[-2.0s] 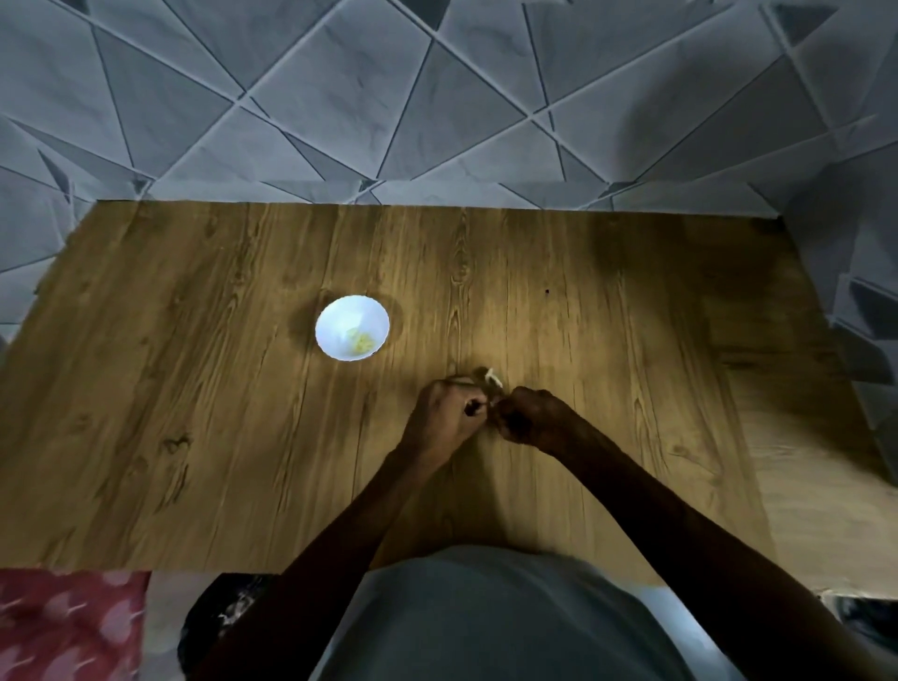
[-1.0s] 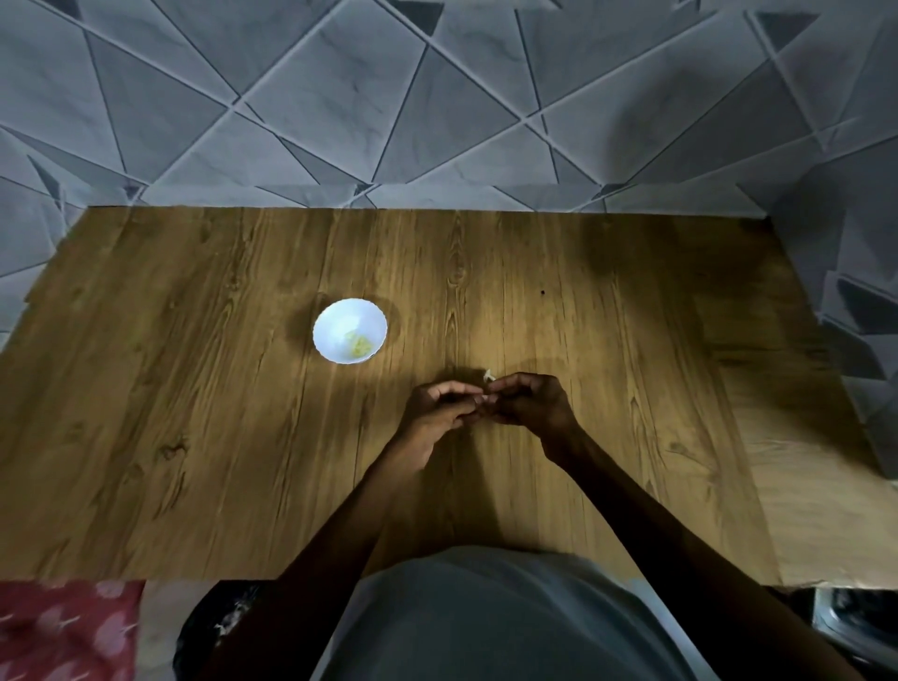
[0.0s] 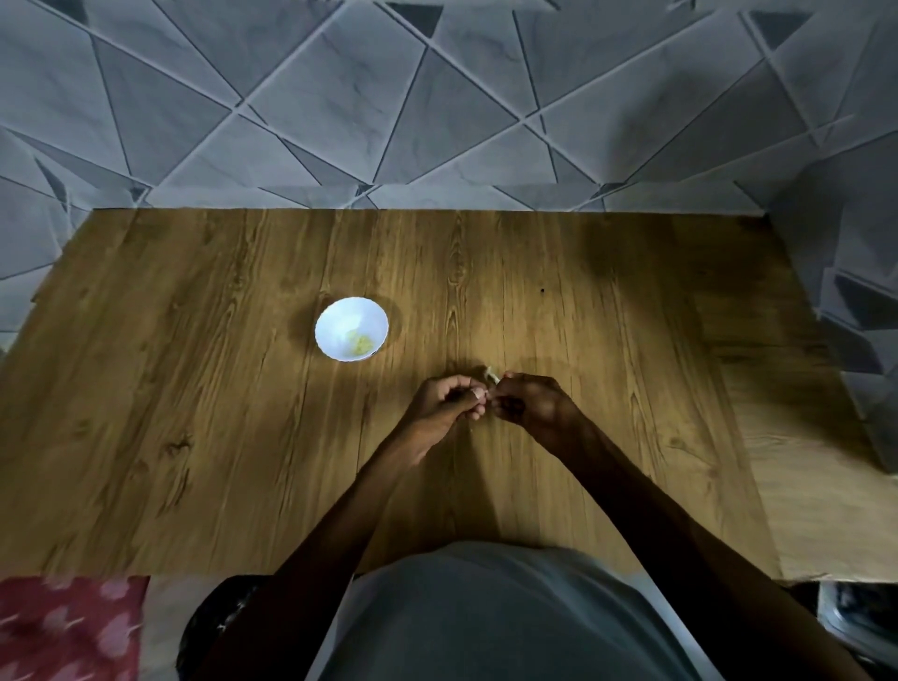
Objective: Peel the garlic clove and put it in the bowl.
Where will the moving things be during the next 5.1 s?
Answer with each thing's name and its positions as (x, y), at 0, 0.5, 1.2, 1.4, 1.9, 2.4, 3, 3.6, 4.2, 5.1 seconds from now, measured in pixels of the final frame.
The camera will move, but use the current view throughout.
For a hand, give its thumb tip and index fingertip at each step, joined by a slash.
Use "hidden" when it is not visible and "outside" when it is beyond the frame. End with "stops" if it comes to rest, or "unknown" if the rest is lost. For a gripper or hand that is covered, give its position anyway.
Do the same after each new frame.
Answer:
small garlic clove: (487, 395) (486, 392) (476, 397) (471, 389) (474, 399) (490, 398) (482, 388) (474, 404) (457, 410) (434, 414)
left hand: (480, 395)/(486, 393) (482, 395)/(488, 390) (467, 397)/(473, 395) (465, 391)/(471, 388) (470, 396)/(474, 391) (485, 398)/(490, 389) (474, 393)/(479, 381) (466, 404)/(471, 392) (452, 414)/(454, 408) (431, 418)/(429, 412)
right hand: (491, 392)/(489, 390) (482, 393)/(505, 368) (474, 396)/(494, 370) (481, 389)/(496, 369) (476, 397)/(491, 366) (489, 399)/(492, 387) (486, 389)/(509, 366) (491, 401)/(500, 395) (506, 399)/(495, 400) (447, 380)/(443, 373)

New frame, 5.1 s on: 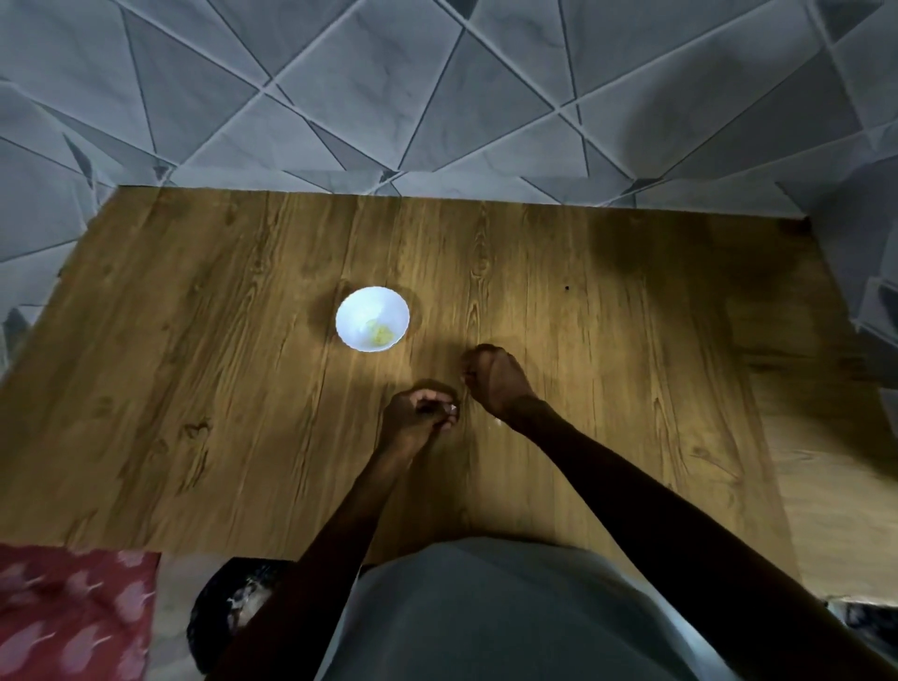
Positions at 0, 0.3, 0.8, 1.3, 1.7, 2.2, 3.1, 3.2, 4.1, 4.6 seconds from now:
small garlic clove: (452, 409) (465, 399) (478, 401) (485, 409) (484, 406) (487, 399) (489, 390) stops
left hand: (449, 413)/(447, 406) (464, 405)/(462, 395) (471, 404)/(465, 385) (478, 408)/(465, 392) (479, 409)/(462, 388) (486, 401)/(470, 388) (487, 397)/(464, 377) (485, 395)/(464, 375) (483, 389)/(491, 382) (484, 384)/(488, 378)
right hand: (466, 376)/(463, 368) (473, 394)/(469, 392) (487, 399)/(483, 402) (496, 414)/(489, 413) (497, 409)/(491, 407) (496, 400)/(494, 397) (497, 396)/(499, 390) (496, 397)/(502, 386) (497, 393)/(501, 382) (500, 389)/(499, 377)

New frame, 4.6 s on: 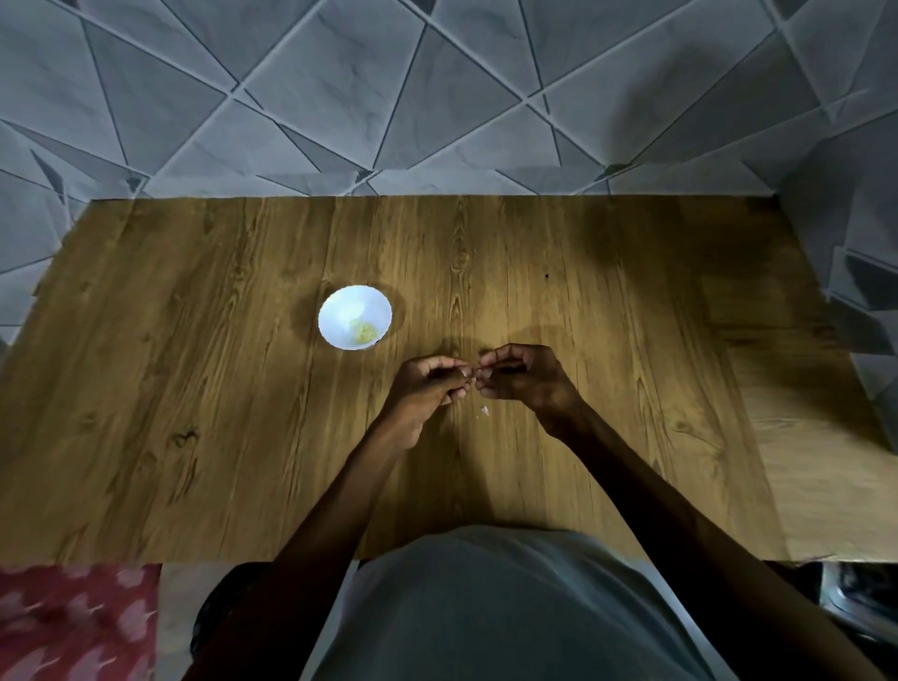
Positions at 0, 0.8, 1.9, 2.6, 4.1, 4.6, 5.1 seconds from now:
left hand: (468, 373)/(471, 367) (469, 381)/(470, 373) (461, 387)/(467, 366) (474, 379)/(466, 357) (470, 400)/(469, 382) stops
right hand: (483, 377)/(482, 366) (481, 378)/(481, 370) (476, 377)/(478, 382) (482, 368)/(475, 380) (470, 384)/(473, 383) (479, 383)/(473, 386) (480, 375)/(485, 383)

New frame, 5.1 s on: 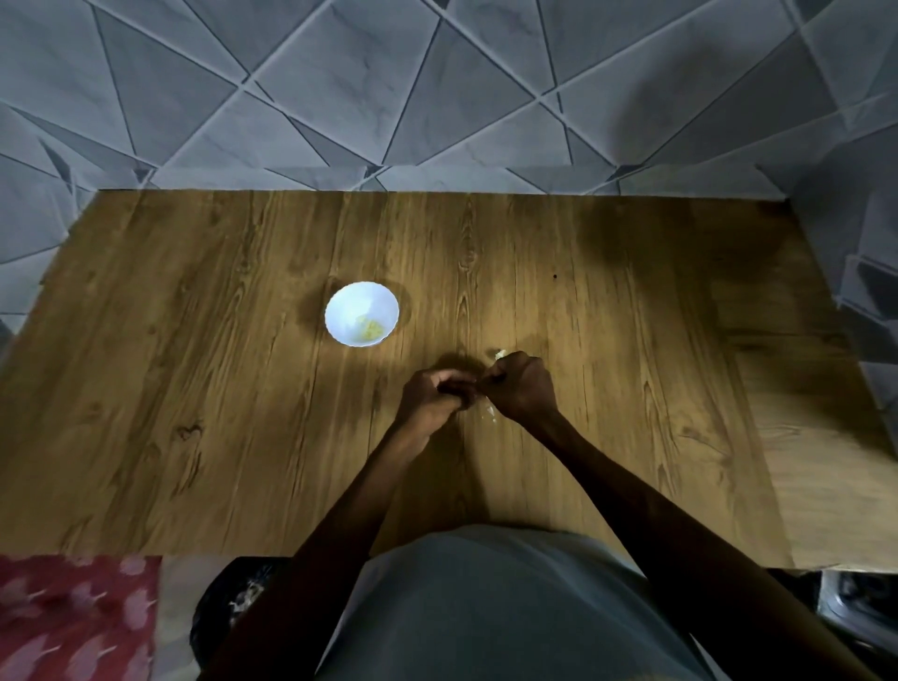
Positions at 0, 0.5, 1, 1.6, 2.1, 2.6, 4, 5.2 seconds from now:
small garlic clove: (476, 386) (454, 370) stops
bunch of papery garlic skins: (492, 411) (492, 411) (492, 411) (492, 411) (480, 404) (467, 396) (383, 425) (409, 427)
left hand: (469, 401)/(473, 380) (445, 374)/(449, 355) (452, 368)/(448, 368) (479, 396)/(475, 390) (442, 397)/(459, 392) (448, 381)/(464, 391) (381, 402)/(406, 395) (409, 409)/(436, 405)
right hand: (486, 375)/(491, 382) (500, 382)/(497, 387) (510, 374)/(502, 379) (516, 383)/(505, 375) (487, 412)/(475, 401) (470, 387)/(463, 386) (459, 389)/(444, 369) (494, 437)/(484, 410)

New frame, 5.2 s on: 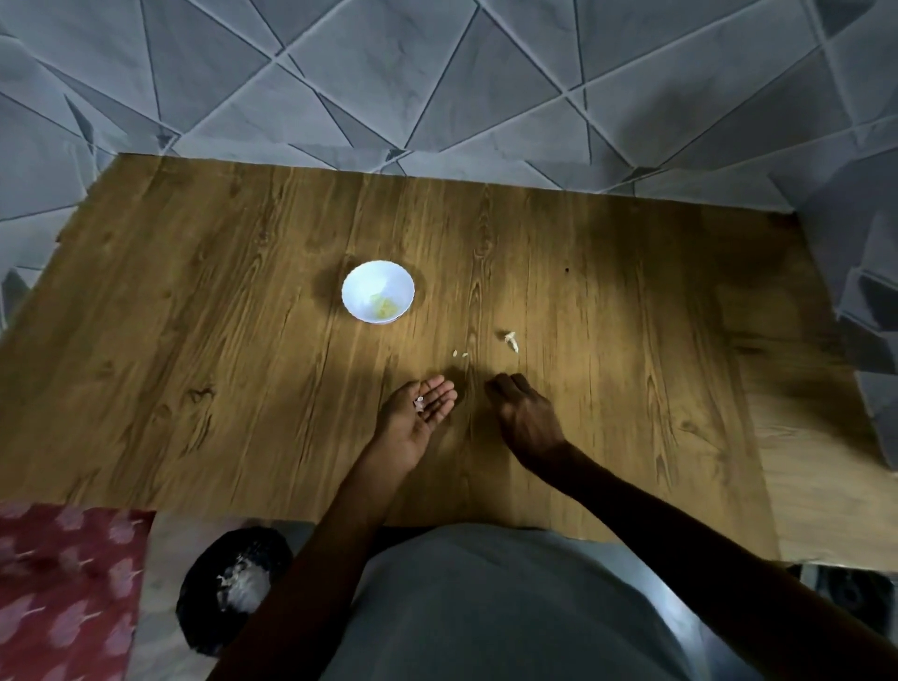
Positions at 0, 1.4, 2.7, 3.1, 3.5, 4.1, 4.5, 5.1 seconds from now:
bunch of papery garlic skins: (420, 403) (423, 405) (418, 407) (441, 402) (463, 389) (442, 385) stops
left hand: (420, 386)/(446, 385) (424, 388)/(449, 383) (420, 388)/(444, 382) (439, 385)/(464, 379) (458, 375)/(469, 370) (442, 364)/(467, 357) (448, 368)/(475, 359) (444, 370)/(470, 365)
right hand: (500, 419)/(492, 393) (490, 403)/(488, 387) (503, 401)/(495, 398) (480, 392)/(469, 393) (475, 378)/(465, 374) (515, 341)/(519, 336) (517, 339)/(518, 331) (511, 360)/(505, 357)

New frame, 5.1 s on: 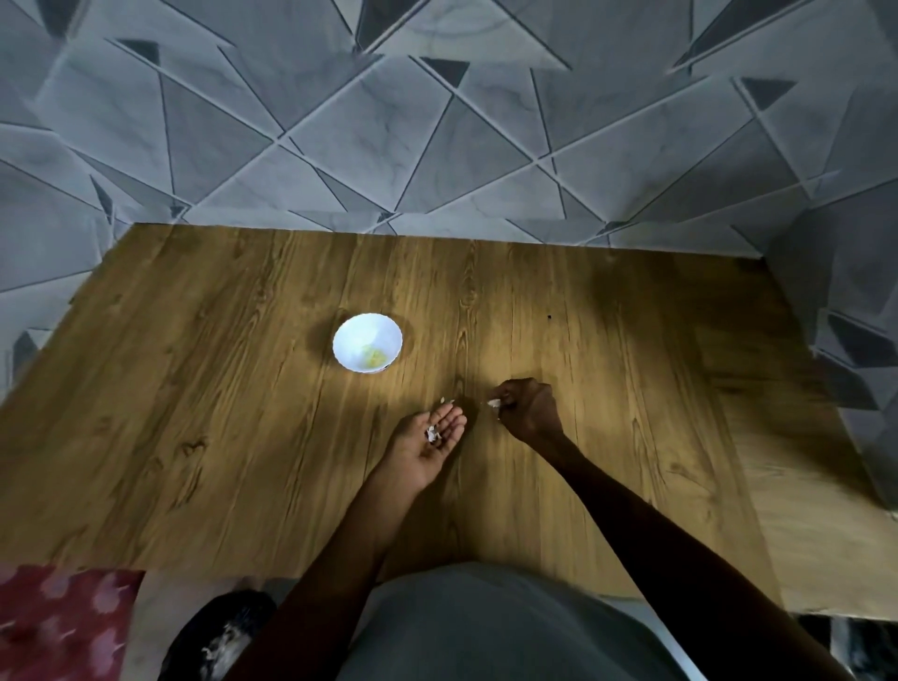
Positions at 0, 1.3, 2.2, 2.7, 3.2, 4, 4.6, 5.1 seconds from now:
bunch of papery garlic skins: (432, 435) (414, 447) outside (203, 662) (203, 662) hidden hidden hidden
left hand: (430, 417)/(456, 411) (411, 431)/(427, 421) outside unknown
right hand: (497, 405)/(491, 403) (442, 435)/(429, 427) outside unknown

